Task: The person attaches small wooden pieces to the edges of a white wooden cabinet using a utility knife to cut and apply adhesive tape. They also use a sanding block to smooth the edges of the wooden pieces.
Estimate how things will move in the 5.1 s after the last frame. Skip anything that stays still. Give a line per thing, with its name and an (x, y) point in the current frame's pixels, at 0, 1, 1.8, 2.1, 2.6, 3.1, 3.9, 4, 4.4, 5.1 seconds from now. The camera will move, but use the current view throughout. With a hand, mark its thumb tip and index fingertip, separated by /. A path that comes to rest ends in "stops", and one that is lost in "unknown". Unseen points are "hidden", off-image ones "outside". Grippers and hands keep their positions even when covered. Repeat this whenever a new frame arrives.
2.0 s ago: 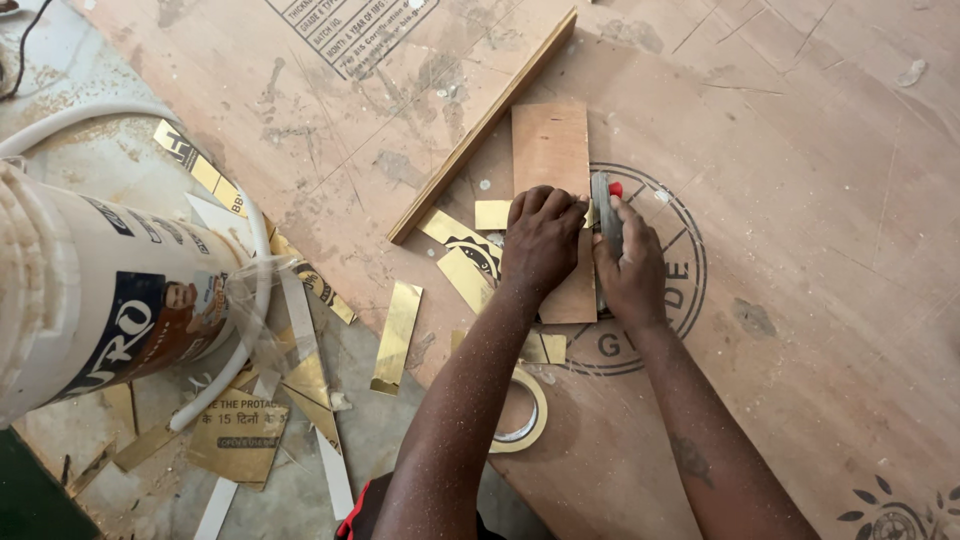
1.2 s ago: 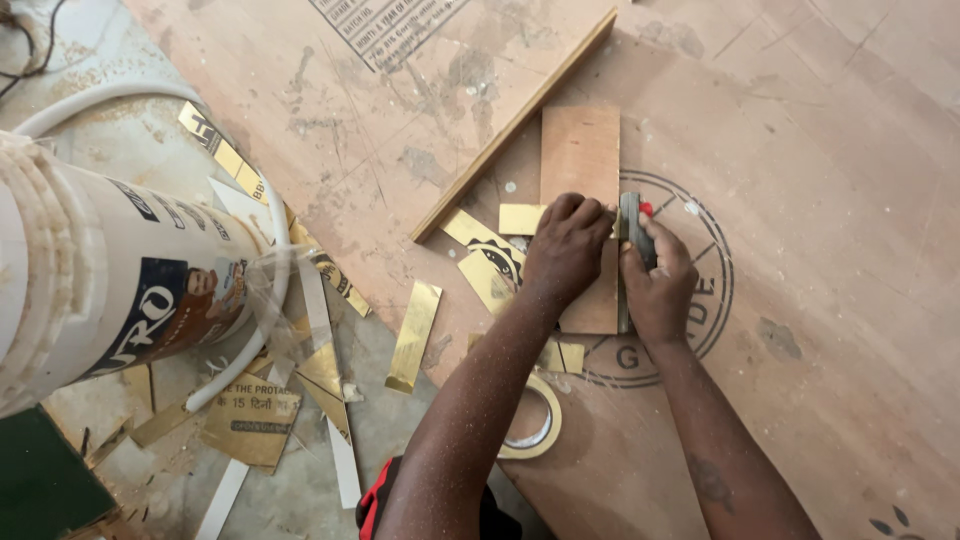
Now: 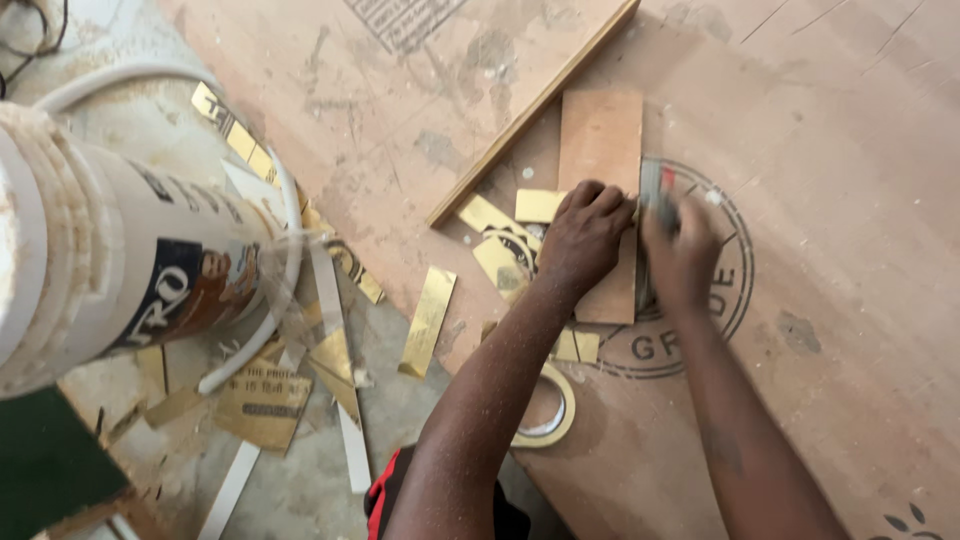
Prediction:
gold laminate strip: (566, 206) (566, 200) (566, 203) (563, 201) (570, 203) (571, 196) (581, 198) (585, 198) (582, 209) (684, 312)
grey sanding block with red tip: (653, 228) (654, 216) (651, 246) (650, 263) (660, 194) (654, 256) (662, 244) (656, 277) (659, 269) (650, 288)
left hand: (615, 223)/(630, 205) (618, 218)/(632, 200) (617, 219)/(633, 198) (616, 218)/(631, 202) (620, 220)/(634, 209) (623, 219)/(640, 204) (635, 221)/(645, 200) (641, 220)/(644, 187) (634, 226)/(634, 196) (705, 292)/(713, 275)
right hand: (651, 205)/(666, 184) (655, 193)/(670, 171) (653, 211)/(669, 190) (654, 224)/(666, 206) (661, 193)/(670, 177) (659, 225)/(675, 204) (666, 228)/(686, 205) (660, 258)/(682, 233) (663, 253)/(686, 228) (684, 234)/(691, 218)

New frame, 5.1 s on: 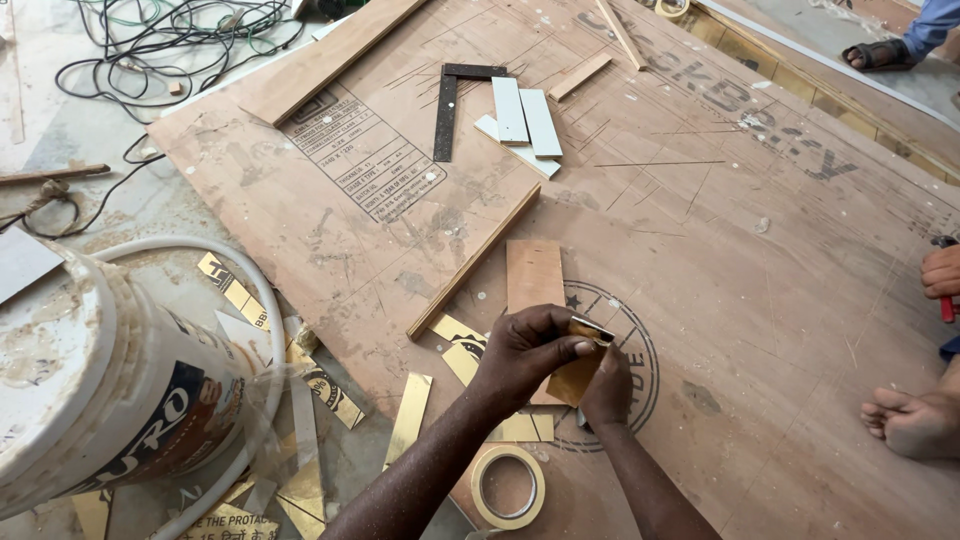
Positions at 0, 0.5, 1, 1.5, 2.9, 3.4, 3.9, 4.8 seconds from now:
gold laminate strip: (578, 364) (581, 380) (576, 380) (518, 344) (520, 337) (518, 340) (522, 338) (517, 331)
grey sanding block with red tip: (586, 402) (588, 393) (590, 383) (591, 373) (587, 362) (586, 364) (587, 369) (583, 340)
left hand: (584, 346)/(588, 337) (594, 346)/(599, 302) (598, 345)/(600, 311) (557, 342)/(566, 331) stops
right hand: (599, 352)/(601, 341) (580, 350)/(593, 343) (588, 344)/(591, 344) (591, 359)/(601, 340) (585, 348)/(591, 329) (584, 348)/(590, 330) (585, 354)/(593, 334) (582, 330)/(589, 323)

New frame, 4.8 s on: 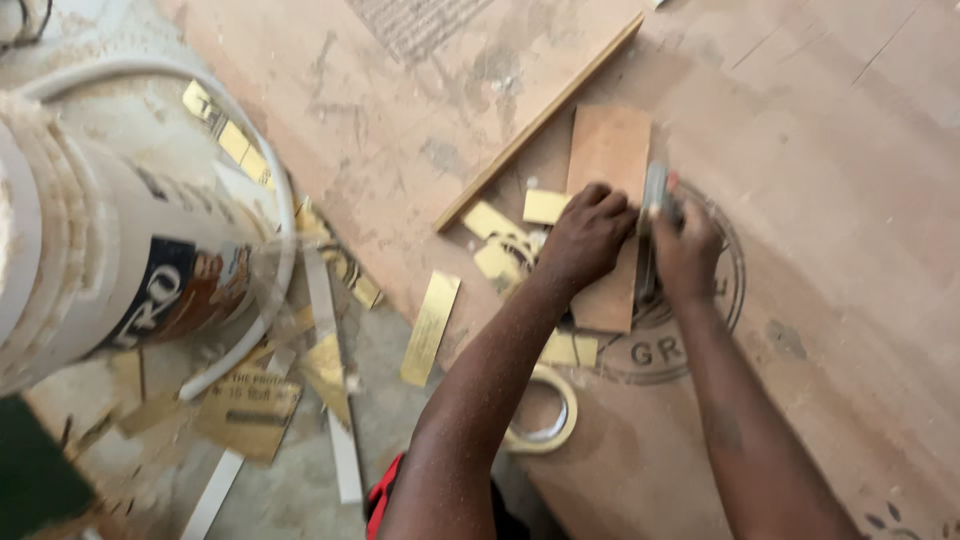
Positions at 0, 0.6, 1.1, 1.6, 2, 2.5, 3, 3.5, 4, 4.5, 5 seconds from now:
gold laminate strip: (571, 208) (566, 215) (567, 206) (567, 216) (577, 211) (575, 204) (576, 212) (577, 217) (580, 219) (578, 232) (579, 188)
grey sanding block with red tip: (654, 229) (646, 240) (645, 262) (648, 228) (661, 214) (643, 283) (658, 215) (643, 293) (662, 237) (661, 226) (639, 272)
left hand: (625, 232)/(635, 215) (623, 233)/(629, 216) (621, 226)/(629, 214) (621, 242)/(628, 224) (626, 240)/(636, 228) (627, 235)/(637, 218) (629, 241)/(637, 225) (627, 242)/(638, 227) (629, 252)/(640, 235) (628, 253)/(638, 235) (631, 211)/(635, 174)
right hand: (656, 218)/(666, 209) (650, 222)/(662, 212) (651, 238)/(664, 211) (654, 224)/(665, 202) (662, 218)/(672, 206) (653, 244)/(666, 232) (662, 213)/(671, 198) (652, 255)/(667, 236) (664, 236)/(675, 227) (662, 210)/(678, 191) (640, 263)/(661, 240)

